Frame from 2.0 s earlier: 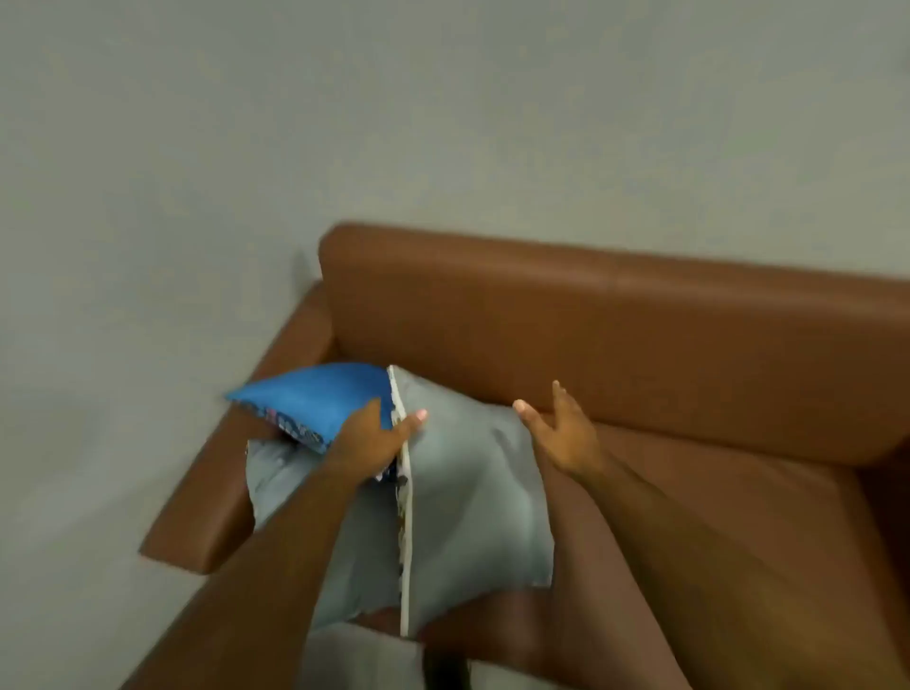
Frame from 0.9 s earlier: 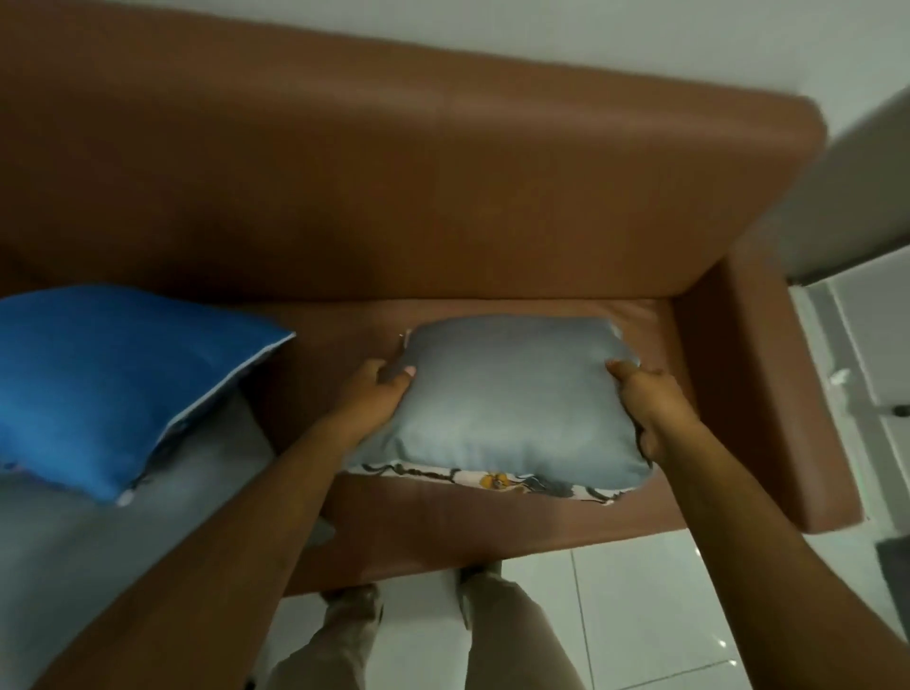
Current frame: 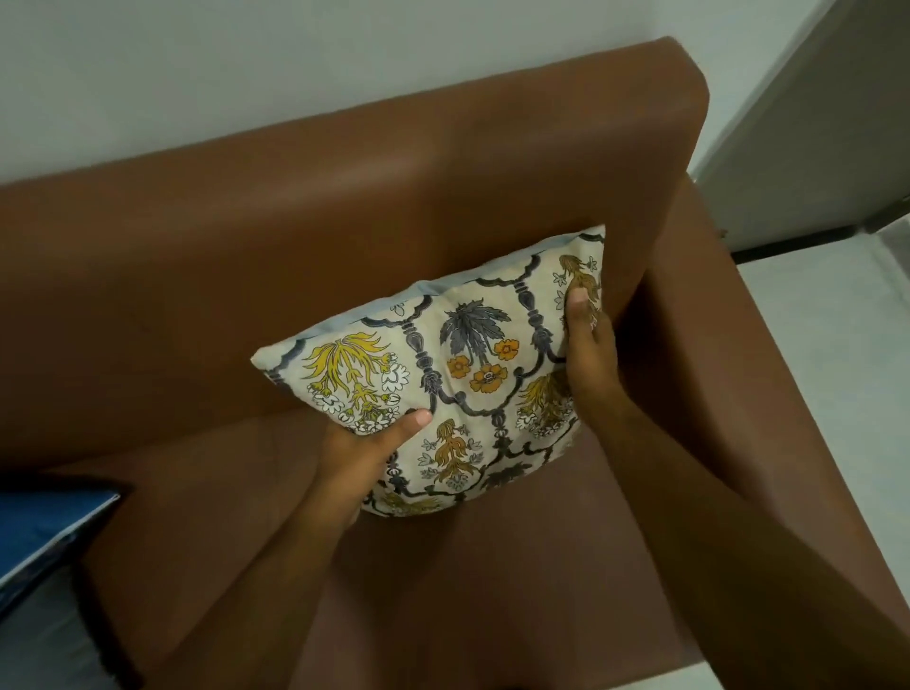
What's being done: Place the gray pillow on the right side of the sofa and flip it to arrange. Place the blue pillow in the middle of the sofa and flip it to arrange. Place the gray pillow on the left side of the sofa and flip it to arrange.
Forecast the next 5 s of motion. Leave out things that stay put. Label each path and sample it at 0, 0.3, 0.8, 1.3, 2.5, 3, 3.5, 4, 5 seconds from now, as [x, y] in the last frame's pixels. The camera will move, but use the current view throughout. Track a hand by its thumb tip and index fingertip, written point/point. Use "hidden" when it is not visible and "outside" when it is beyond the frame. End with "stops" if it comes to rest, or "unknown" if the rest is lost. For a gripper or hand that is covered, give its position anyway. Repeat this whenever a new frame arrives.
gray pillow with cream floral front: [448, 377] [535, 329] [544, 334] [517, 360] stops
blue pillow with patterned front: [37, 538] [37, 538] [37, 538] outside [11, 447] [285, 386] [316, 388] [323, 379] [323, 379]
left hand: [423, 425]/[396, 388] [507, 359]/[449, 317] [467, 397]/[406, 363] outside outside [31, 424]/[107, 417] [34, 402]/[137, 386] outside outside
right hand: [573, 283]/[564, 302] [713, 274]/[693, 264] [725, 306]/[693, 323] [73, 507]/[116, 503] outside [248, 382]/[281, 352] [314, 356]/[372, 323] [122, 553]/[214, 517] outside

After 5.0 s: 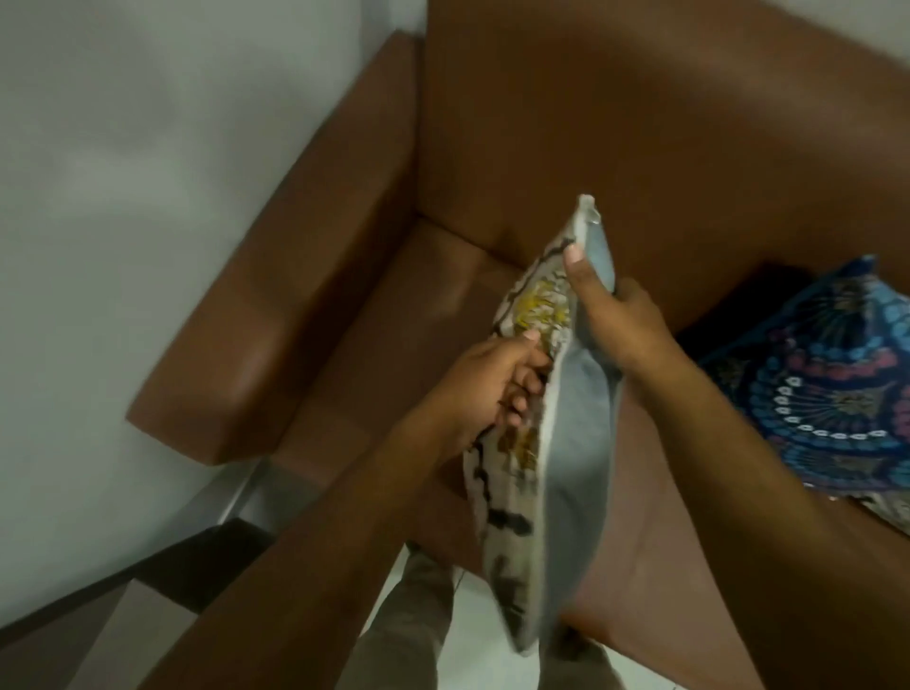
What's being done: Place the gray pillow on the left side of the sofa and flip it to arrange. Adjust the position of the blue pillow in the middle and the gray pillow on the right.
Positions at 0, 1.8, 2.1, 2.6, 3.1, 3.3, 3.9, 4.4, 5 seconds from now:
blue pillow with patterned front: [825, 391] [825, 391] [825, 391] [825, 391] [825, 391] [825, 391] [825, 391] [825, 391] [791, 380]
gray pillow with cream floral front: [547, 427] [525, 228] [527, 231] [482, 159] [479, 173] [483, 172] [478, 181] [477, 197] [477, 197]
left hand: [535, 334]/[543, 371] [413, 144]/[391, 162] [520, 237]/[496, 115] [430, 193]/[366, 155] [434, 203]/[365, 126] [429, 187]/[392, 139] [414, 182]/[370, 154] [744, 392]/[695, 315] [906, 414]/[851, 316]
right hand: [567, 245]/[580, 279] [637, 267]/[633, 269] [557, 282]/[600, 273] [584, 117]/[589, 151] [527, 189]/[577, 130] [534, 181]/[578, 123] [566, 200]/[620, 185] [839, 397]/[831, 394] outside

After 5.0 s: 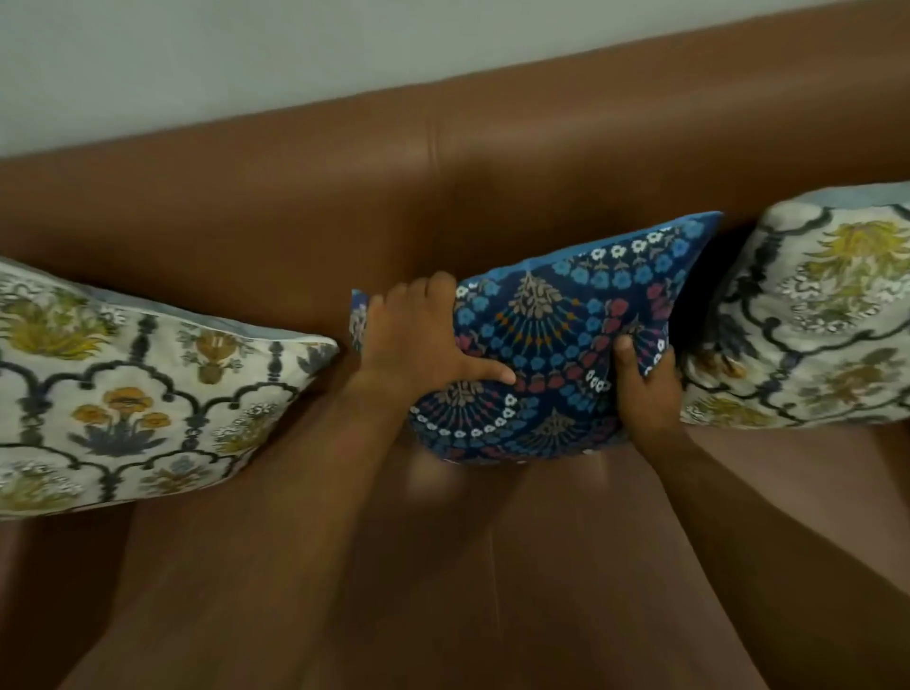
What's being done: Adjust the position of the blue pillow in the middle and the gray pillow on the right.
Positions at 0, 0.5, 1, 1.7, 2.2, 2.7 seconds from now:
gray pillow with cream floral front: [822, 313] [822, 313] [822, 313] [822, 313] [816, 309] [863, 264]
blue pillow with patterned front: [537, 349] [466, 311] [467, 317] [439, 333] stops
left hand: [515, 372]/[442, 303] [384, 347]/[324, 340] [400, 341]/[342, 301] outside/[898, 234] outside/[908, 230] outside/[798, 257]
right hand: [620, 340]/[634, 324] [499, 235]/[548, 256] [496, 286]/[546, 236] outside outside outside

